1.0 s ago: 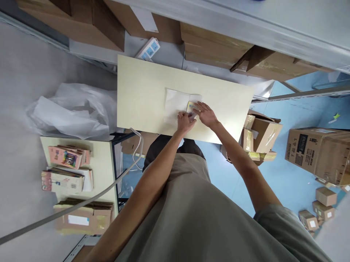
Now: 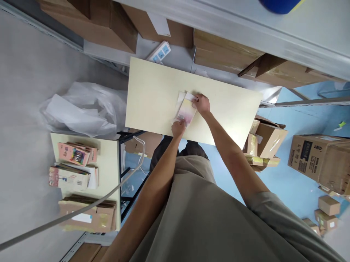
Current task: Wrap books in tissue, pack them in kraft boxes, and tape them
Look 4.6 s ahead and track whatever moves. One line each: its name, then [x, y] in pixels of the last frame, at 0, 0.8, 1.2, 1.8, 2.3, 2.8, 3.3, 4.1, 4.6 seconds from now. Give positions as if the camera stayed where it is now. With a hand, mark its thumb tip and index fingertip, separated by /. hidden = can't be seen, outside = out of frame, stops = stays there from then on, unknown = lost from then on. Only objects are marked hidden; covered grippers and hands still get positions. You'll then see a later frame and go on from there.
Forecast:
small pink and yellow book with white tissue wrap: [187, 110] [187, 111] [187, 110] [173, 103] [144, 86] [144, 89] stops
left hand: [185, 119]/[185, 125] [178, 116]/[181, 109] [176, 114]/[177, 109] [166, 105]/[168, 104] [135, 92]/[138, 88] [126, 118]/[126, 111] [108, 193]/[103, 187] [112, 220]/[94, 222] [105, 224]/[96, 216]
right hand: [194, 99]/[192, 98] [192, 116]/[196, 111] [191, 116]/[195, 113] [178, 110]/[182, 107] [152, 93]/[155, 90] [144, 118]/[143, 111] [133, 177]/[125, 171] [102, 245]/[97, 243] [101, 254]/[101, 248]

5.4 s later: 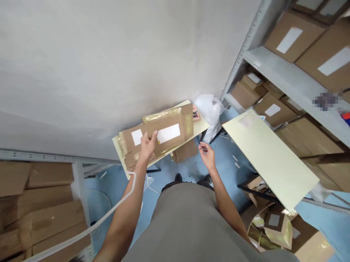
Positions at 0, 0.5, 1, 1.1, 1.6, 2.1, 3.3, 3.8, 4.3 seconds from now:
small kraft box with white label: [168, 131] [242, 146] [267, 148] [272, 146] [275, 144] [279, 149] [287, 152] [280, 149] [281, 149]
left hand: [158, 130]/[155, 133] [245, 133]/[237, 135] [271, 135]/[262, 133] [275, 131]/[266, 131] [267, 131]/[269, 133] [268, 139]/[272, 142] [296, 136]/[285, 136] [285, 139]/[275, 137] [282, 142]/[278, 131]
right hand: [200, 147]/[199, 143] [272, 158]/[270, 155] [293, 158]/[289, 159] [294, 156]/[291, 159] [287, 153]/[292, 152] [305, 158]/[298, 158] unknown

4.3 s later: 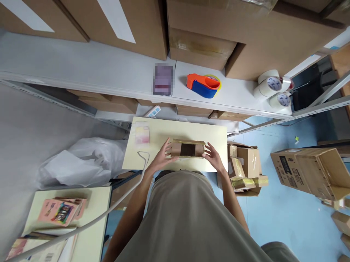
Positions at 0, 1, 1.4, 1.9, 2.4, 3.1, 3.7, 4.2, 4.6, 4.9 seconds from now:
orange and blue tape dispenser: [203, 85] [203, 85] [203, 85] [202, 85] [193, 106] [180, 141] [170, 150] [183, 154] [174, 150] [168, 150]
left hand: [177, 156]/[170, 138] [176, 146]/[174, 145] [185, 116]/[185, 113] [181, 95]/[185, 92] [159, 114]/[161, 109] [149, 138]/[153, 137] [154, 144]/[156, 145] [158, 145]/[161, 147] [171, 144]/[171, 148] [174, 146]/[175, 145]
right hand: [203, 154]/[206, 142] [202, 148]/[201, 148] [208, 112]/[208, 105] [200, 91]/[206, 83] [189, 114]/[198, 106] [178, 152]/[186, 142] [165, 155]/[180, 151] [174, 156]/[193, 157] [167, 151]/[183, 153] [161, 150]/[178, 152]

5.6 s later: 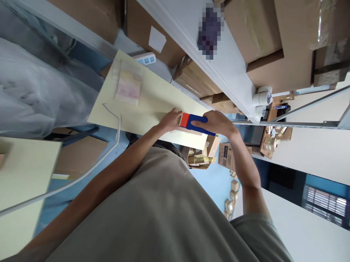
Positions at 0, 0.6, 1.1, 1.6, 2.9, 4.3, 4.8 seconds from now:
small kraft box with white label: [185, 124] [186, 124] [186, 123] [188, 122] [190, 122] [211, 128] [198, 123]
orange and blue tape dispenser: [196, 123] [203, 130] [200, 129] [204, 129] [208, 133] [234, 72] [234, 72]
left hand: [184, 126]/[185, 115] [180, 126]/[181, 117] [181, 121]/[176, 113] [181, 114]/[178, 114] [176, 113]/[174, 113] [229, 88]/[235, 83] [182, 118]/[177, 117]
right hand: [191, 122]/[205, 128] [198, 129]/[205, 131] [199, 127]/[201, 128] [204, 127]/[203, 129] [205, 133]/[207, 133] [232, 79]/[236, 70] [201, 125]/[204, 125]

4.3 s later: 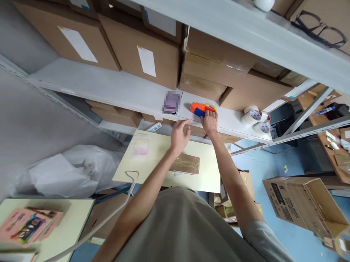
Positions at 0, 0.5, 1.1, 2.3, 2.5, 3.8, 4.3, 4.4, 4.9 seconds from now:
small kraft box with white label: [185, 164] [185, 162] [189, 160] [184, 160] [185, 156] [183, 160] [183, 163] [184, 163] [185, 159]
white printed paper slip: hidden hidden hidden hidden [188, 144] [185, 150] [186, 152] stops
left hand: [188, 127]/[192, 121] [177, 161]/[174, 160] [180, 162]/[175, 160] [172, 159]/[170, 154] [169, 162]/[169, 159] [170, 161]/[169, 160] [174, 167]/[174, 163] [174, 167]/[174, 164] [148, 154]/[144, 151]
right hand: [203, 116]/[205, 109] [196, 162]/[204, 161] [197, 164]/[204, 165] [198, 164]/[196, 163] [199, 168]/[196, 167] [203, 163]/[200, 161] [199, 160]/[197, 160] [198, 160]/[197, 160] [173, 156]/[172, 157]

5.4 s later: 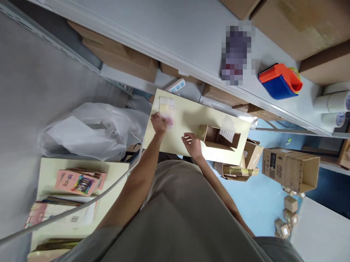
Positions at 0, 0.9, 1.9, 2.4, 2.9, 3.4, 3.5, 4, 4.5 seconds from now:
small pink and yellow book with white tissue wrap: [166, 111] [186, 131] [241, 128] [235, 126] [249, 127] [239, 139] [235, 139] [228, 137] [228, 137]
white printed paper slip: [228, 130] [228, 130] [234, 129] [259, 129] [234, 139] hidden hidden hidden hidden
left hand: [165, 120]/[162, 113] [176, 128]/[180, 120] [237, 132]/[229, 130] [229, 131]/[223, 127] [244, 130]/[235, 125] [234, 133]/[236, 132] [231, 133]/[233, 134] [211, 132]/[209, 122] [216, 143]/[215, 136]
right hand: [182, 136]/[183, 135] [196, 140]/[194, 135] [231, 133]/[228, 132] [260, 135]/[252, 135] [227, 144]/[223, 145] [235, 148]/[234, 147] [240, 148]/[236, 148] [238, 146]/[235, 144] [234, 146]/[233, 138]

